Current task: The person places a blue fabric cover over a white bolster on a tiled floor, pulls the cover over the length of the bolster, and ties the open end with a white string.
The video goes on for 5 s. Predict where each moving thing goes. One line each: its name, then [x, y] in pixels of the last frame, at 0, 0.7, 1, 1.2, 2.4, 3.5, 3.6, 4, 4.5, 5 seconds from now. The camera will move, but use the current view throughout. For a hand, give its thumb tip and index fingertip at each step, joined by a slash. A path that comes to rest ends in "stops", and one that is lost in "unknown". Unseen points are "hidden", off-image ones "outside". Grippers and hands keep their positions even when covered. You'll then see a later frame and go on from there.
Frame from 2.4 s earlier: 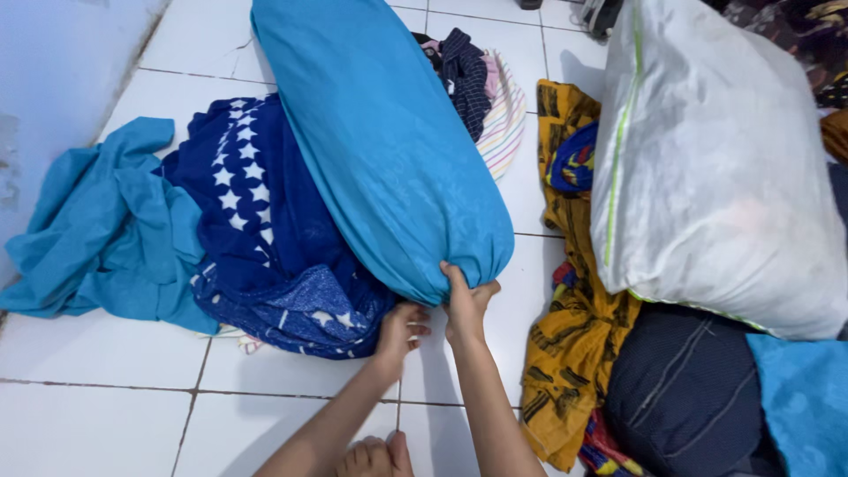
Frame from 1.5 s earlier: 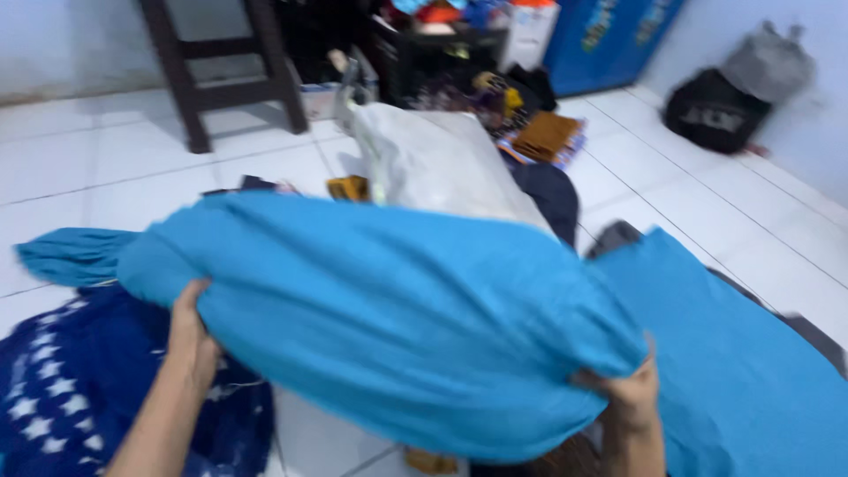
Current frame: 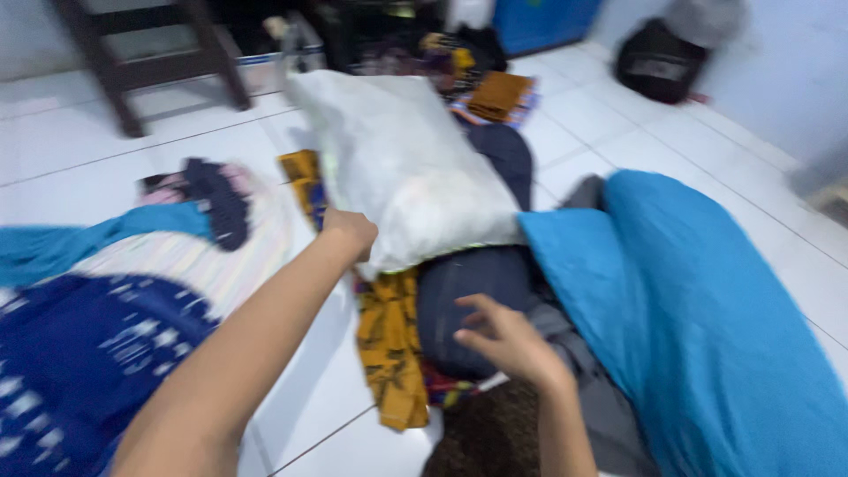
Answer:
turquoise pillowcase: outside outside outside outside outside [74, 209] [30, 305] [245, 243] [247, 337] [224, 347]
turquoise bolster cover with white string: [93, 241] [93, 241] [93, 241] [87, 228] outside stops
left hand: [359, 250]/[360, 243] [237, 369]/[232, 326] [221, 380]/[212, 336] [199, 388]/[190, 344] outside unknown
right hand: [460, 337]/[461, 304] [277, 386]/[268, 359] [268, 269]/[260, 250] [276, 256]/[273, 228] [222, 341]/[226, 306] [239, 187]/[266, 179] [185, 291]/[186, 286] [295, 248]/[287, 258] [325, 300]/[337, 261] [310, 334]/[322, 320]

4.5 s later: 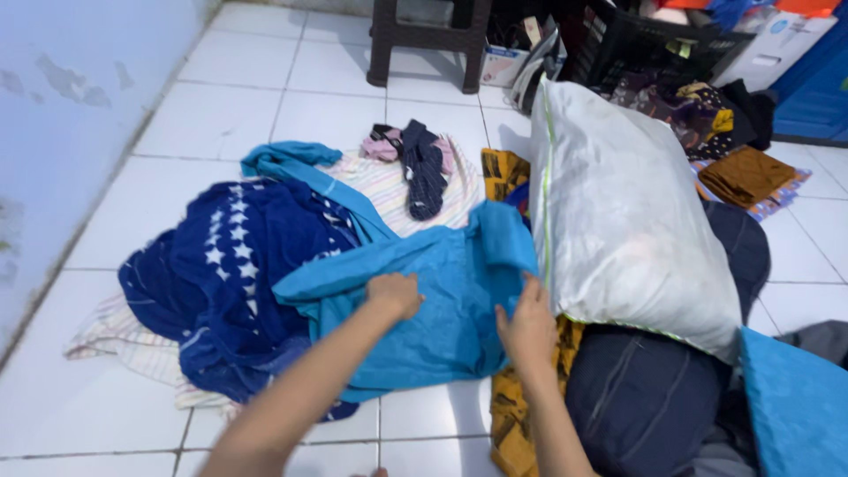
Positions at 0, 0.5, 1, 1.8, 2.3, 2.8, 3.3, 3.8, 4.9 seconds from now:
white pillow with green piping: [629, 219] [629, 219] [629, 219] [627, 216] [625, 307] [516, 332] [507, 325] [450, 342] [470, 379]
turquoise pillowcase: [424, 311] [395, 307] [350, 243] [356, 259] [348, 253] [328, 244] [317, 235] [349, 200] [562, 187]
left hand: [417, 290]/[410, 267] [274, 250]/[274, 240] [304, 178]/[281, 146] [375, 272]/[380, 269] [381, 265]/[392, 249] [381, 267]/[383, 247] [355, 244]/[358, 210] [458, 184]/[487, 150] [365, 297]/[371, 286]
right hand: [495, 313]/[521, 283] [452, 331]/[466, 324] [401, 316]/[424, 283] [570, 306]/[590, 262] [680, 409]/[671, 375] [578, 256]/[623, 247] [577, 295]/[602, 278] [465, 266]/[470, 241] [540, 247]/[548, 231]

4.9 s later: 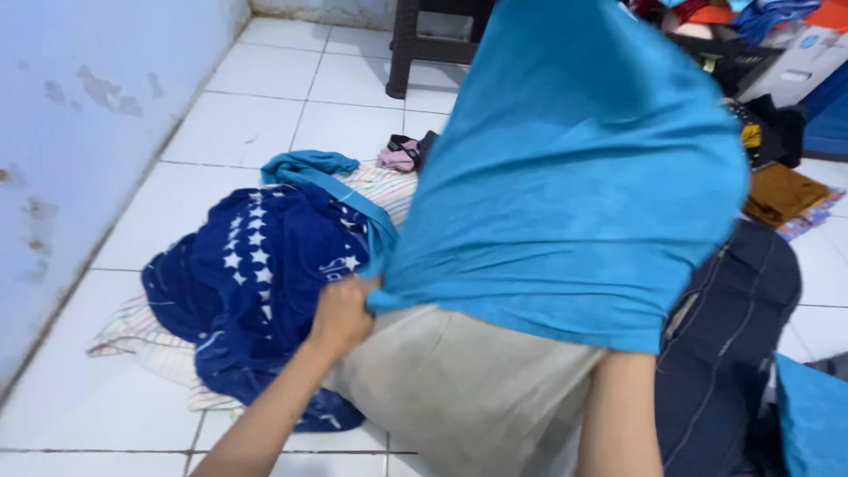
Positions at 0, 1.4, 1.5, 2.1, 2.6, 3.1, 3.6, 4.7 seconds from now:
white pillow with green piping: [470, 384] [456, 377] [466, 365] [391, 340] [411, 340] [365, 344] [390, 365] [454, 236]
turquoise pillowcase: [570, 192] [483, 224] [484, 212] [393, 184] [403, 184] [413, 218] [412, 222] [392, 141]
left hand: [366, 299]/[372, 288] [367, 271]/[366, 259] [357, 291]/[361, 272] [322, 376]/[318, 371] [422, 251]/[438, 218] [489, 318]/[491, 319] [342, 302]/[332, 253] [357, 250]/[342, 242]
right hand: [545, 252]/[553, 237] [502, 295]/[525, 278] [538, 291]/[550, 270] [406, 257]/[412, 247] [461, 281]/[478, 273] [437, 289]/[434, 274] [433, 340]/[443, 307] [372, 249]/[367, 230]

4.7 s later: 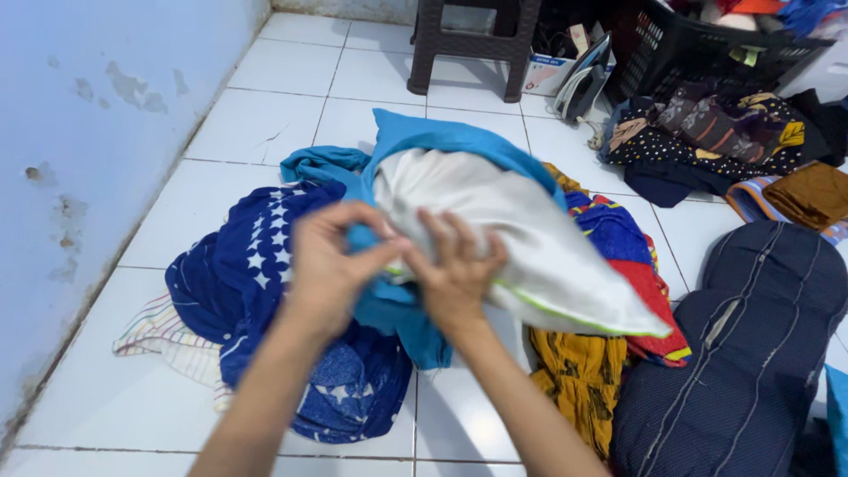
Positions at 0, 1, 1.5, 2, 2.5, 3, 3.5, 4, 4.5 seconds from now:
white pillow with green piping: [510, 238] [492, 325] [510, 269] [415, 254] [434, 303] [463, 329] [482, 338] [482, 311] hidden
turquoise pillowcase: [437, 139] [434, 217] [448, 210] [418, 204] [413, 236] [422, 248] [425, 248] [427, 244] [596, 208]
left hand: [402, 252]/[387, 244] [437, 345]/[429, 286] [434, 255]/[413, 246] [527, 313]/[506, 316] [497, 329]/[500, 327] [425, 300]/[433, 278] [420, 339]/[418, 333] [400, 263]/[404, 272] [396, 260]/[405, 281]
right hand: [414, 250]/[410, 231] [500, 408]/[506, 393] [573, 328]/[571, 327] [504, 348]/[498, 341] [513, 325]/[528, 315] [543, 313]/[544, 309] [519, 346]/[537, 330] [439, 349]/[441, 327] [632, 316]/[629, 295]

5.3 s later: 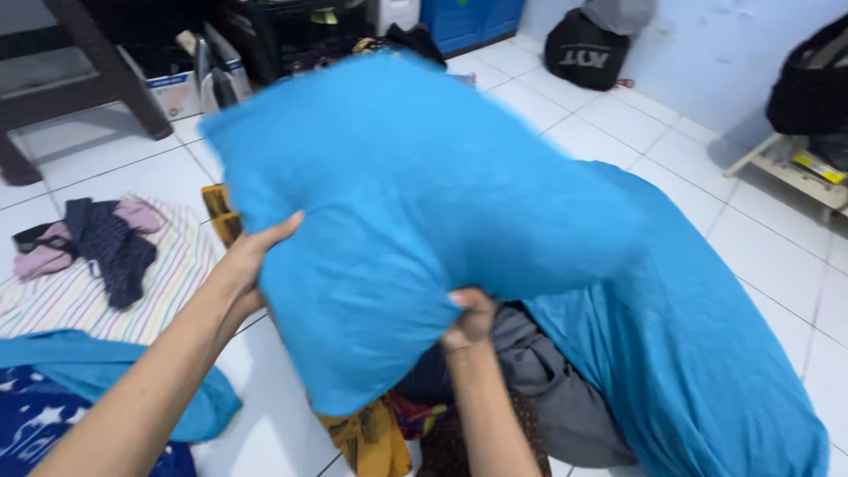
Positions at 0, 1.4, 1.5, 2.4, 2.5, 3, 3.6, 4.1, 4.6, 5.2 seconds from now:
turquoise pillowcase: [411, 212] [479, 283] stops
navy dotted bolster: [427, 378] [427, 378] [427, 378] [483, 254] [479, 262] [305, 338] [283, 346] [283, 346] [283, 346] [332, 332]
turquoise bolster cover with white string: [99, 368] [99, 368] [99, 368] [73, 289] [73, 289] [28, 299] outside outside [28, 307] [46, 296]
left hand: [303, 217]/[314, 214] [387, 338]/[391, 303] [335, 348]/[348, 296] [217, 379]/[259, 353] [224, 379]/[259, 354] [210, 337]/[200, 331] [141, 324]/[144, 315] outside [65, 362]/[58, 299] [124, 326]/[130, 276]
right hand: [459, 298]/[445, 249] [392, 301]/[383, 297] [357, 302]/[349, 302] [485, 278]/[492, 255] [496, 265]/[500, 239] [309, 439]/[287, 392] [194, 296]/[188, 292] [301, 239]/[285, 230] [267, 264]/[257, 233] [381, 271]/[412, 231]

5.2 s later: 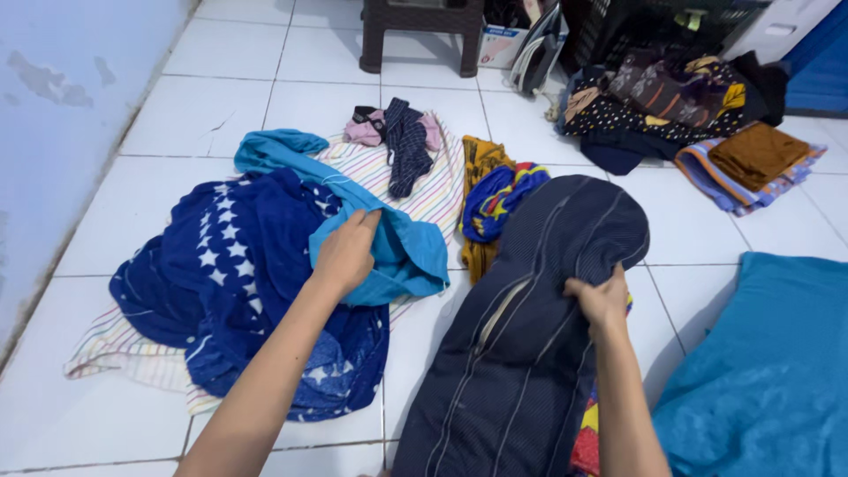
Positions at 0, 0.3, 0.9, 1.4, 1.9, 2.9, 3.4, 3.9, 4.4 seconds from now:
navy dotted bolster: [517, 331] [488, 326] [439, 364] [448, 343] [456, 369] [477, 360] [466, 361] [472, 421] [465, 441]
turquoise bolster cover with white string: [351, 205] [343, 188] [349, 197] [360, 193] [363, 209] [430, 215] [412, 205] [448, 231] [454, 257]
left hand: [359, 246]/[377, 209] [368, 224]/[387, 187] [403, 256]/[432, 230] [372, 274]/[395, 246] [395, 312]/[407, 298] [405, 352]/[403, 341] [440, 275]/[460, 239] [541, 330]/[547, 323] [529, 379]/[512, 343]
right hand: [568, 292]/[612, 265] [528, 365]/[564, 279] [397, 282]/[438, 262] [445, 279]/[475, 221] [426, 299]/[419, 238] [521, 253]/[567, 242] [470, 293]/[514, 264] [479, 318]/[485, 308] [509, 352]/[525, 337]

